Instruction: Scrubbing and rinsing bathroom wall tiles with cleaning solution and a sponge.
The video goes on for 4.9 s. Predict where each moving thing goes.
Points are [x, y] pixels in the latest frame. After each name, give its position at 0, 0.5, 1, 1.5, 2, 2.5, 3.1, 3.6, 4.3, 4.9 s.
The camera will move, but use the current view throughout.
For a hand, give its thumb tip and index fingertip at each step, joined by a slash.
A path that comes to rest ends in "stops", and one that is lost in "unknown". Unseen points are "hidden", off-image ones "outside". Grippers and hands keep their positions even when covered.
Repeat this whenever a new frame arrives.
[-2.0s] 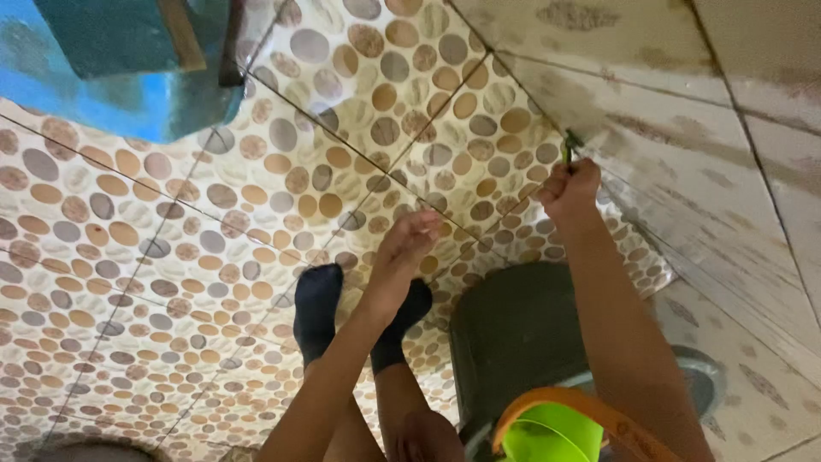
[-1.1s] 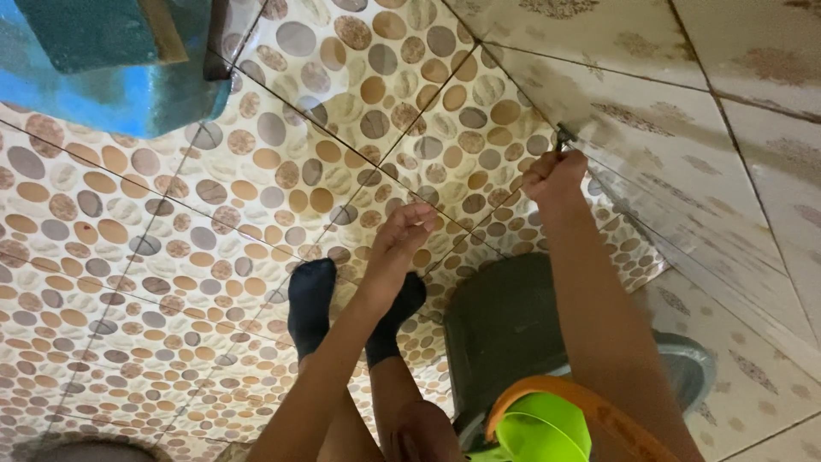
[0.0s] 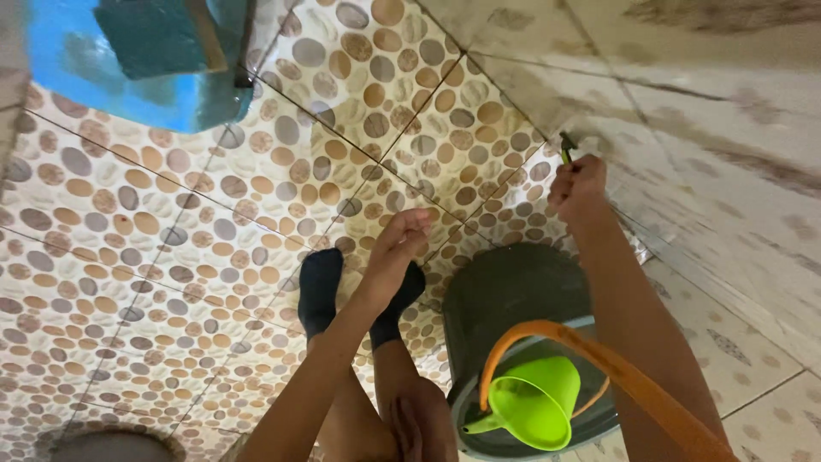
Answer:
black and green razor: [567, 155] [619, 158] [575, 151] [593, 142] [621, 161] [532, 178] [549, 149] [594, 177] [664, 202] [706, 188]
left hand: [421, 236]/[427, 216] [432, 239]/[437, 219] [443, 238]/[450, 215] [443, 231]/[450, 211] [443, 242]/[450, 219] [428, 236]/[433, 219] [412, 234]/[416, 218] [434, 239]/[442, 218] [476, 237]/[482, 212] [479, 228]/[487, 196]
right hand: [574, 161]/[579, 171] [632, 167]/[633, 176] [568, 156]/[574, 175] [584, 148]/[594, 165] [615, 169]/[622, 189] [523, 182]/[533, 198] [541, 157]/[556, 172] [591, 183]/[606, 202] [651, 205]/[671, 239] [694, 196]/[691, 230]

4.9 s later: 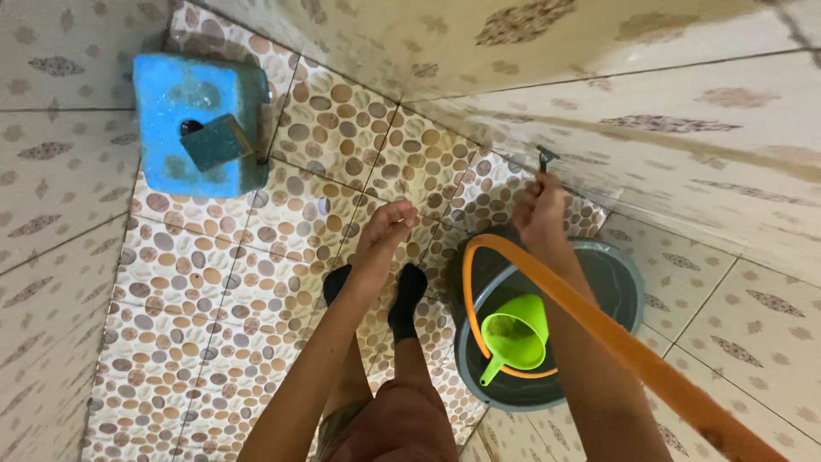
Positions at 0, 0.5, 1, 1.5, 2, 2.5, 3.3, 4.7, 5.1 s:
black and green razor: [543, 168] [521, 155] [536, 175] [558, 194] [558, 172] [636, 293] [593, 434] [567, 437] [531, 413]
left hand: [407, 223]/[410, 205] [410, 215]/[413, 201] [416, 226]/[419, 205] [437, 248]/[439, 221] [404, 274]/[408, 249] [443, 355]/[444, 319] outside outside [463, 458]/[455, 420]
right hand: [542, 174]/[542, 194] [521, 175]/[531, 186] [543, 180]/[555, 190] [556, 201]/[566, 219] [570, 173]/[542, 179] [633, 286]/[631, 312] [597, 426]/[582, 444] [572, 433]/[564, 441] [530, 408]/[523, 418]

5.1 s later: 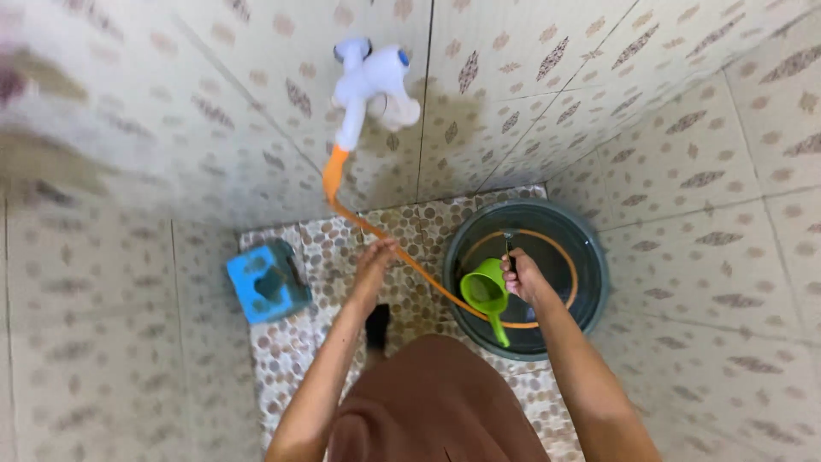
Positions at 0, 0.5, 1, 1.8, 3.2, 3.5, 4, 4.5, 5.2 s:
black and green razor: [511, 253] [482, 263] [452, 253] [423, 244] [407, 240] [415, 238] stops
left hand: [391, 245]/[395, 242] [458, 261]/[463, 265] [471, 250]/[474, 258] [422, 244]/[430, 248] [397, 245]/[401, 247] [409, 240]/[413, 243] [397, 247]/[405, 249] [404, 242]/[413, 246] [415, 241]/[418, 246]
right hand: [510, 252]/[506, 258] [488, 267]/[481, 273] [474, 253]/[468, 254] [420, 250]/[421, 251] [410, 242]/[410, 245] [414, 243]/[414, 247] [417, 250]/[417, 248] [417, 241]/[415, 246] [419, 245]/[402, 254]

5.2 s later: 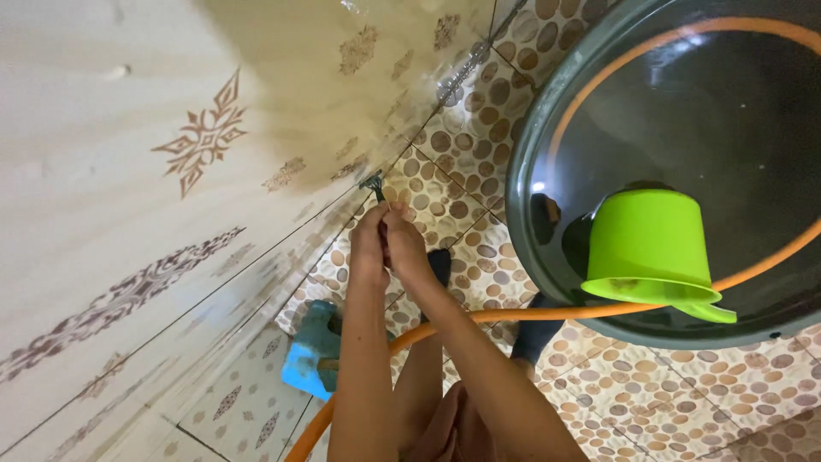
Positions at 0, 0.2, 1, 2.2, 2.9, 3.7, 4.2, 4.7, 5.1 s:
black and green razor: [380, 196] [388, 200] [374, 224] [377, 230] [410, 219] [369, 214] [373, 194] [384, 201] [368, 200]
left hand: [381, 205]/[397, 207] [382, 210]/[396, 211] [371, 232]/[390, 230] [395, 245]/[409, 260] [402, 230]/[417, 228] [381, 218]/[386, 218] [387, 200]/[397, 203] [401, 209]/[404, 215] [389, 206]/[392, 210]
right hand: [397, 206]/[374, 235] [400, 206]/[374, 232] [377, 232]/[372, 252] [372, 247]/[388, 263] [406, 240]/[412, 239] [381, 235]/[386, 235] [389, 217]/[390, 222] [397, 224]/[396, 222] [390, 219]/[391, 224]

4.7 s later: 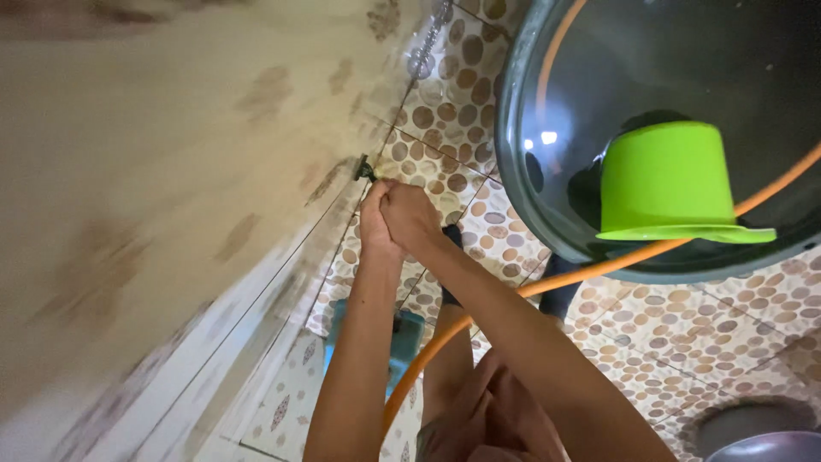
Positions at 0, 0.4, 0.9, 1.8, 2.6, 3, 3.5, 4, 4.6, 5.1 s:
black and green razor: [371, 176] [355, 178] [358, 185] [358, 194] [385, 205] [384, 202] [385, 210] [385, 209] [387, 211] [375, 220]
left hand: [388, 181]/[392, 186] [376, 180]/[380, 183] [368, 188]/[378, 185] [364, 199]/[376, 196] [381, 205]/[395, 196] [382, 204]/[400, 201] [379, 208]/[394, 209] [384, 206]/[402, 210] [384, 210]/[399, 212] [372, 217]/[386, 222]
right hand: [386, 195]/[387, 194] [378, 192]/[382, 197] [369, 205]/[378, 209] [366, 214]/[381, 214] [384, 221]/[404, 221] [386, 222]/[404, 220] [387, 228]/[404, 229] [382, 220]/[407, 227] [382, 219]/[391, 234] [373, 228]/[392, 242]

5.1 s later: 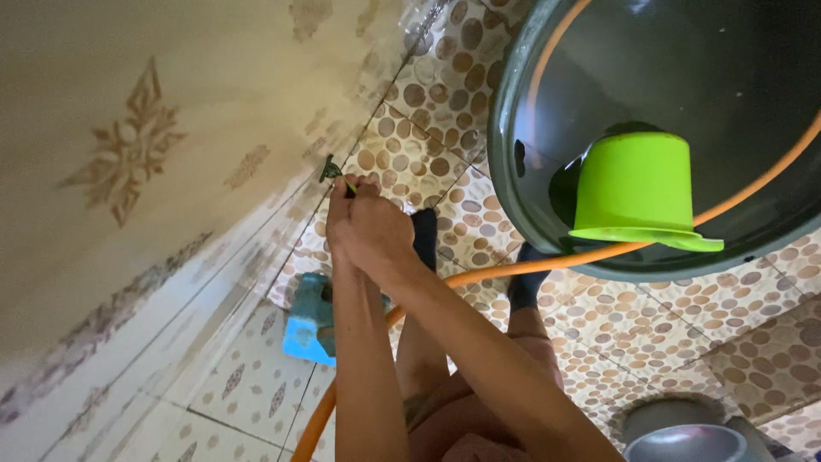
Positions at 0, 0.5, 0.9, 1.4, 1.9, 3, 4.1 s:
black and green razor: [344, 182] [342, 166] [342, 180] [336, 170] [343, 152] [370, 233] [292, 260]
lime green plastic water dipper: [635, 190] [635, 190] [635, 190] [635, 190] [635, 190] [563, 132] outside
left hand: [340, 179]/[355, 185] [349, 172]/[364, 182] [345, 187]/[361, 178] [340, 179]/[352, 173] [341, 165]/[363, 156] [359, 211]/[373, 204] [281, 271]/[287, 242]
right hand: [341, 191]/[362, 207] [339, 181]/[351, 203] [345, 186]/[348, 199] [343, 184]/[347, 196] [343, 167]/[347, 171] [595, 194]/[611, 185] [477, 365]/[505, 365]

